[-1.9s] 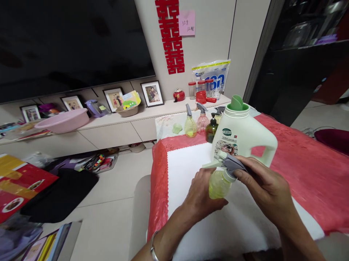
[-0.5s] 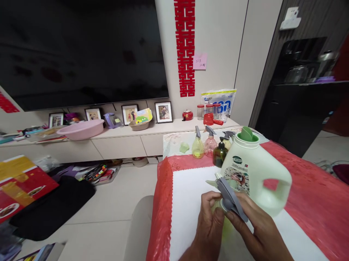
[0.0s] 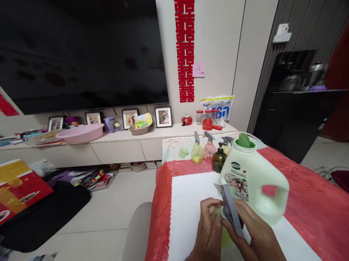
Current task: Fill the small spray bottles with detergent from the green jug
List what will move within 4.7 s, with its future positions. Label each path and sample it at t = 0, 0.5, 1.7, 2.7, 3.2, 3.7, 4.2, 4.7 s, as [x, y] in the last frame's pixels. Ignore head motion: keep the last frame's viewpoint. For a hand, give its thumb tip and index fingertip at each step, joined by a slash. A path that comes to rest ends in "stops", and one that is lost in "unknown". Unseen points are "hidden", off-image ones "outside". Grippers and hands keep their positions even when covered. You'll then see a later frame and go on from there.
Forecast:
yellow translucent spray bottle: [226, 236] [225, 240] [218, 230] [219, 225] [217, 225] [223, 237] stops
grey and green trigger spray head: [230, 207] [230, 204] hidden hidden hidden [225, 210] [221, 210] [220, 208]
left hand: [219, 215]/[220, 204] [219, 216]/[224, 207] [228, 215]/[223, 208] [217, 209]/[219, 201] [215, 203]/[217, 201] [218, 208]/[224, 208] [222, 211]/[224, 205] [217, 212]/[217, 206]
right hand: [227, 220]/[223, 204] [225, 216]/[227, 216] unknown

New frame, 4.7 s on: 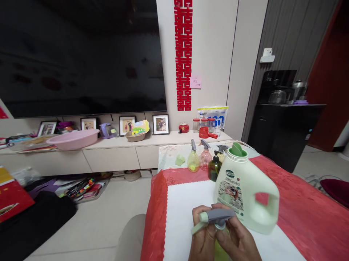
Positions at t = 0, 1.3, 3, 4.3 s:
grey and green trigger spray head: [216, 217] [220, 216] hidden [228, 224]
left hand: [213, 221]/[213, 216] [208, 215]/[210, 211] [221, 226]/[221, 207] [210, 214]/[211, 201]

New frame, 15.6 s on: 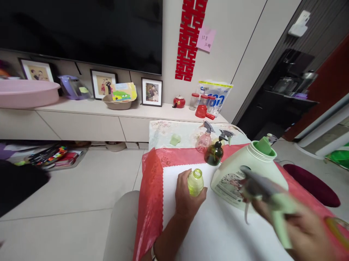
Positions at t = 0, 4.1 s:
grey and green trigger spray head: [267, 194] [204, 234]
pale green detergent jug: [248, 176] [277, 196]
left hand: [200, 187]/[192, 171] [208, 194]/[198, 171]
right hand: [256, 201]/[253, 179] [292, 188]/[275, 171]

